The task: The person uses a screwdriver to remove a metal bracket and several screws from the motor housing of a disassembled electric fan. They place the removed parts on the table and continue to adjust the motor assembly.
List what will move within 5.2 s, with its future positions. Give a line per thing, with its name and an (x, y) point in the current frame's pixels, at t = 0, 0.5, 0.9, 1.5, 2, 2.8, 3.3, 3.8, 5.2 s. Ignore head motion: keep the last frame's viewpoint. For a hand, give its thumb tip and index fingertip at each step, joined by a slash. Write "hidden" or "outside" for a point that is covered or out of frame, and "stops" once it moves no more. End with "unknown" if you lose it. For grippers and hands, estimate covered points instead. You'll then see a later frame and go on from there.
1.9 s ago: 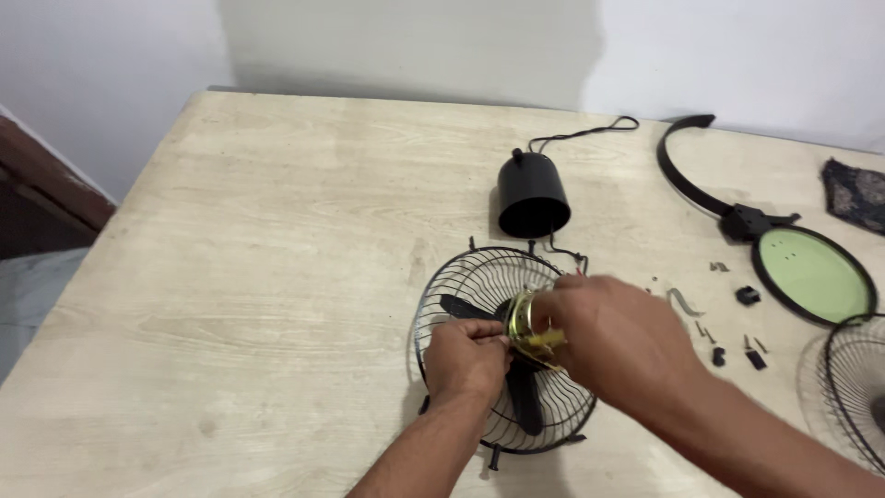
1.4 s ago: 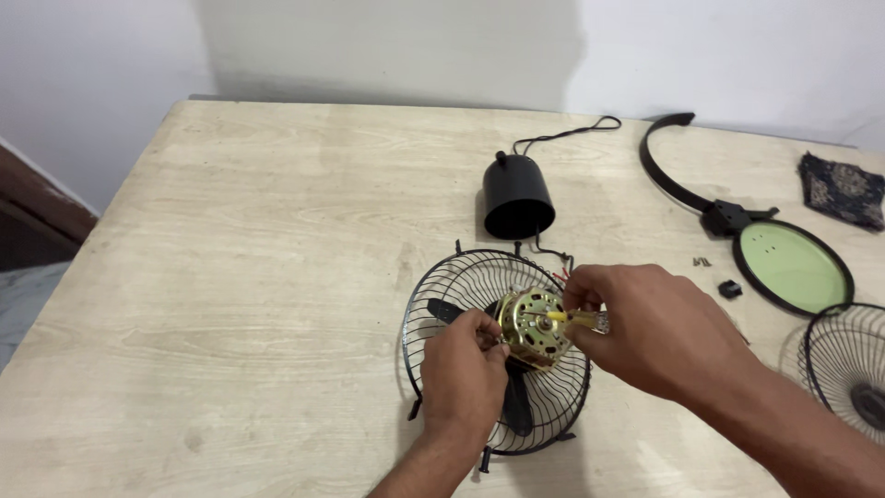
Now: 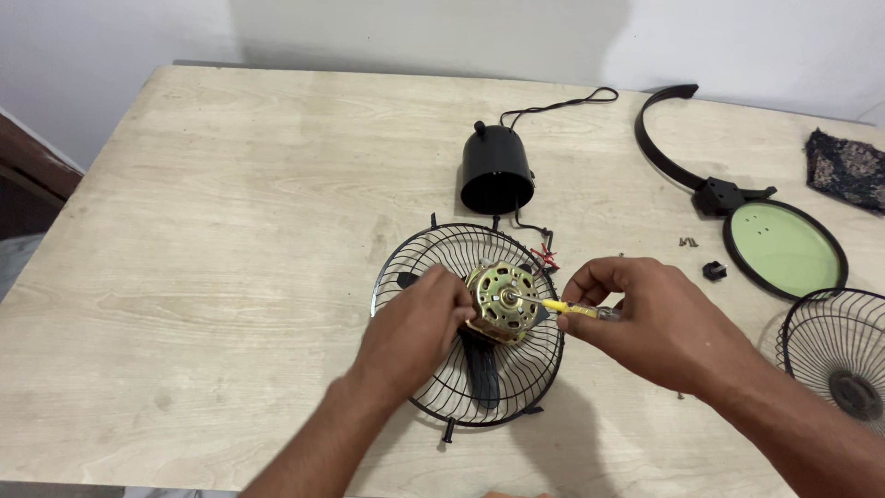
yellow and red screwdriver: (573, 308) (535, 318) (522, 309) (540, 316) (587, 319) (589, 348) (600, 348) (618, 347) (657, 343)
long metal screw: hidden hidden hidden hidden (548, 331) hidden hidden hidden (625, 355)
left hand: (474, 311)/(460, 310) (491, 347)/(493, 355) (468, 335)/(461, 327) (447, 325)/(449, 323) (445, 329)/(449, 323) (442, 317)/(433, 313) (443, 329)/(445, 310) (443, 328)/(441, 315) (613, 359)/(609, 358)
right hand: (564, 327)/(574, 318) (505, 349)/(510, 336) (496, 337)/(494, 327) (510, 337)/(506, 337) (558, 340)/(550, 336) (562, 366)/(564, 370) (570, 365)/(571, 370) (597, 365)/(595, 363) (637, 361)/(631, 357)

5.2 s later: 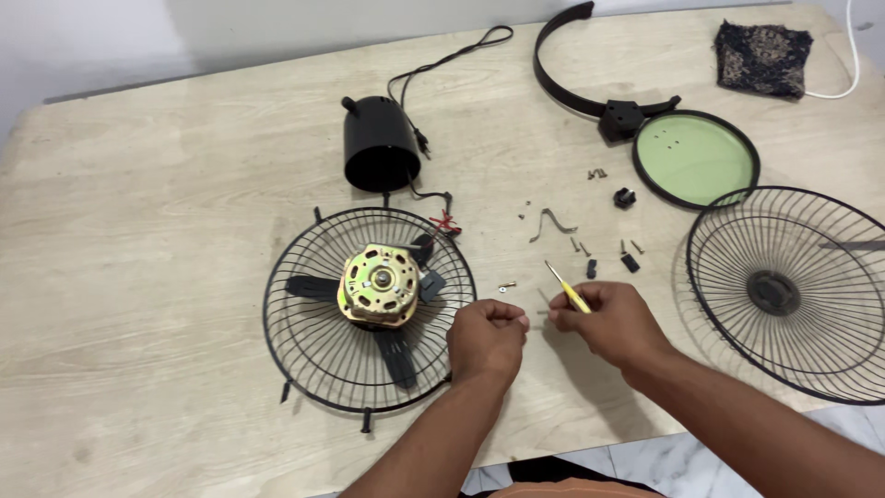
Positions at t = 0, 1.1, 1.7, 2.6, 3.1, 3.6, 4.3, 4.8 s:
yellow and red screwdriver: (573, 295) (537, 281) (536, 286) (452, 263) (402, 270) (387, 286) (379, 283) (369, 277)
fan motor with blades and wire grille: (376, 295) (376, 295) (376, 295) (354, 301) (299, 292) (308, 292) stops
long metal screw: (543, 313) (522, 296) (522, 302) hidden hidden hidden hidden hidden
black wired capacitor: (430, 285) (430, 285) (430, 285) (430, 285) (374, 302) (368, 314) hidden hidden
left hand: (525, 321)/(522, 321) (520, 314)/(506, 304) (522, 316)/(512, 314) (321, 290)/(312, 273) (334, 312)/(266, 272) (299, 299)/(298, 328) (269, 302)/(358, 297) (286, 300)/(357, 285)
right hand: (554, 317)/(552, 314) (530, 300)/(533, 288) (530, 306)/(529, 291) (433, 277)/(432, 282) (410, 287)/(403, 299) (401, 284)/(400, 283) (383, 286)/(387, 274) (369, 288)/(395, 289)

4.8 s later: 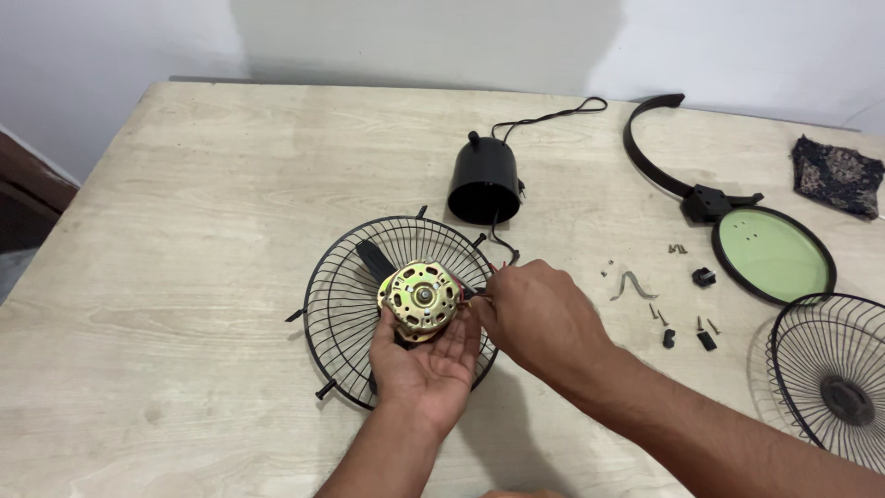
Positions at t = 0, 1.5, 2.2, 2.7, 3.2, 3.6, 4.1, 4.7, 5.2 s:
yellow and red screwdriver: (480, 297) (487, 294) (491, 300) (489, 308) (492, 312) (493, 313) (488, 311) (488, 299) (476, 302)
left hand: (384, 304)/(449, 303) (380, 304)/(451, 304) (377, 298)/(448, 310) (388, 327)/(438, 318) (465, 300)/(469, 315) (463, 310)/(469, 312) (453, 311)/(462, 312) (448, 305)/(454, 308) (445, 303)/(452, 306)
right hand: (480, 307)/(502, 314) (469, 301)/(490, 273) (483, 301)/(501, 287) (475, 315)/(486, 296) (474, 313)/(487, 293) (489, 316)/(503, 303) (485, 331)/(496, 293) (476, 307)/(489, 283) (476, 320)/(474, 283)

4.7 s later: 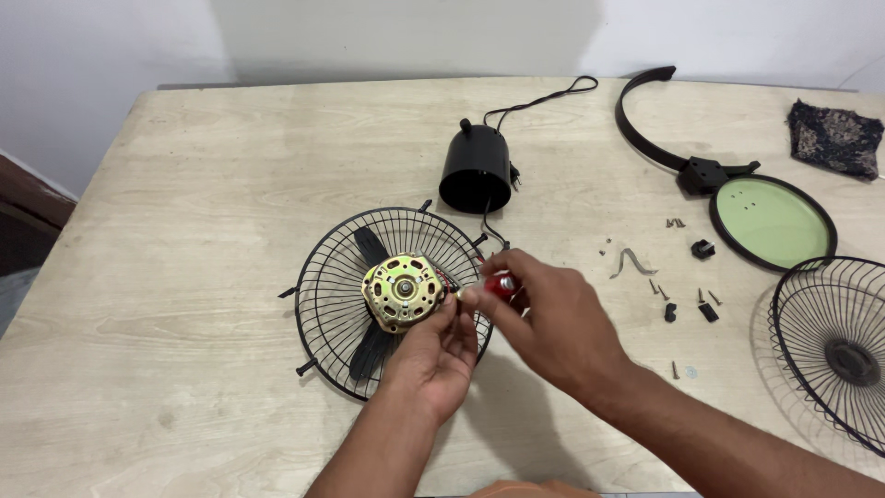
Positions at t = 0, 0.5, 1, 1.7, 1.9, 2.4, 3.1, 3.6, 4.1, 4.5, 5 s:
yellow and red screwdriver: (485, 289) (473, 293) (476, 306) (483, 307) (483, 305) (479, 305) (483, 314) (487, 311) (486, 307) (486, 310) (494, 288)
left hand: (448, 298)/(454, 300) (444, 296)/(453, 299) (448, 299)/(453, 305) (446, 302)/(451, 300) (449, 299)/(457, 299) (446, 301)/(453, 301) (449, 304)/(453, 305) (449, 303)/(454, 308) (449, 306)/(455, 306) (437, 319)/(449, 306) (416, 331)/(430, 324)
right hand: (474, 298)/(487, 273) (474, 311)/(471, 274) (477, 322)/(476, 291) (474, 322)/(479, 283) (475, 322)/(490, 290) (480, 325)/(484, 283) (477, 332)/(477, 288) (480, 327)/(478, 294) (478, 319)/(488, 293) (484, 323)/(488, 295) (510, 308)/(501, 299)

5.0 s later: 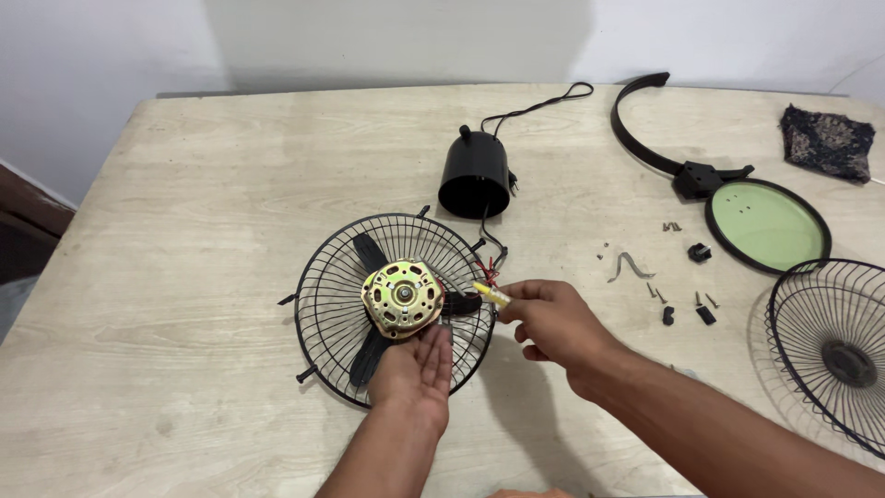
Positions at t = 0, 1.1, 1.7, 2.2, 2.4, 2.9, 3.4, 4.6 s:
yellow and red screwdriver: (489, 293) (461, 282) (455, 291) (474, 322) (485, 334) (469, 333) (458, 324) (472, 324)
left hand: (413, 337)/(426, 329) (419, 319)/(418, 318) (424, 323)/(429, 334) (430, 331)/(444, 326) (428, 330)/(443, 323) (434, 327)/(447, 323) stops
right hand: (506, 313)/(497, 304) (446, 301)/(431, 308) (443, 313)/(438, 322) (486, 330)/(487, 329) (483, 339)/(489, 318) (474, 345)/(466, 317) (464, 339)/(461, 317) (458, 338)/(463, 317)

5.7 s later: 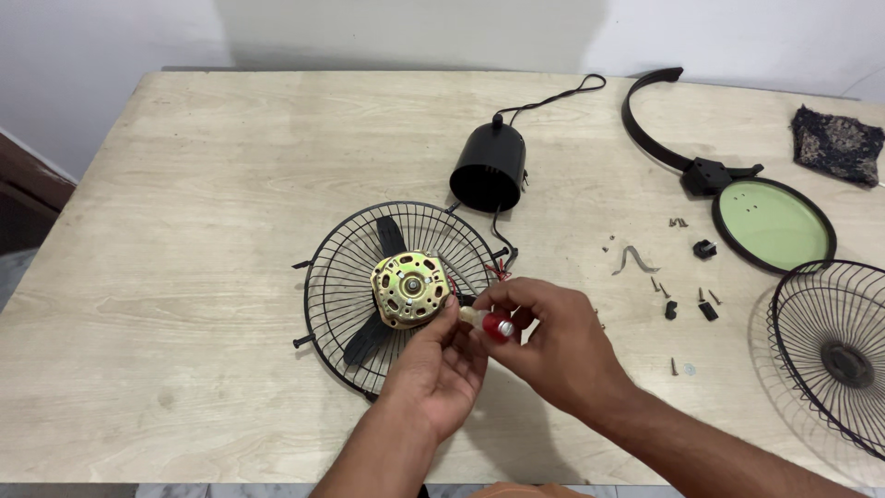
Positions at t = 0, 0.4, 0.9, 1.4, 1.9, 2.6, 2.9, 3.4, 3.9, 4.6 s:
yellow and red screwdriver: (483, 321) (478, 323) (485, 322) (488, 312) (487, 303) (480, 309) (480, 304) (481, 306) (484, 307) (491, 309)
black wired capacitor: hidden hidden hidden hidden hidden hidden (433, 335) hidden hidden (432, 202)
left hand: (451, 301)/(458, 316) (449, 308)/(455, 320) (449, 309)/(457, 316) (454, 315)/(460, 314) (440, 322)/(453, 309) (431, 327)/(441, 324) (443, 349)/(427, 341) (434, 368)/(425, 371) (471, 305)/(483, 282) (430, 231)/(423, 241)
right hand: (479, 339)/(482, 303) (475, 342)/(475, 303) (487, 342)/(469, 306) (480, 328)/(482, 295) (467, 311)/(474, 294) (487, 321)/(478, 298) (490, 318)/(482, 296) (491, 322)/(483, 298) stops

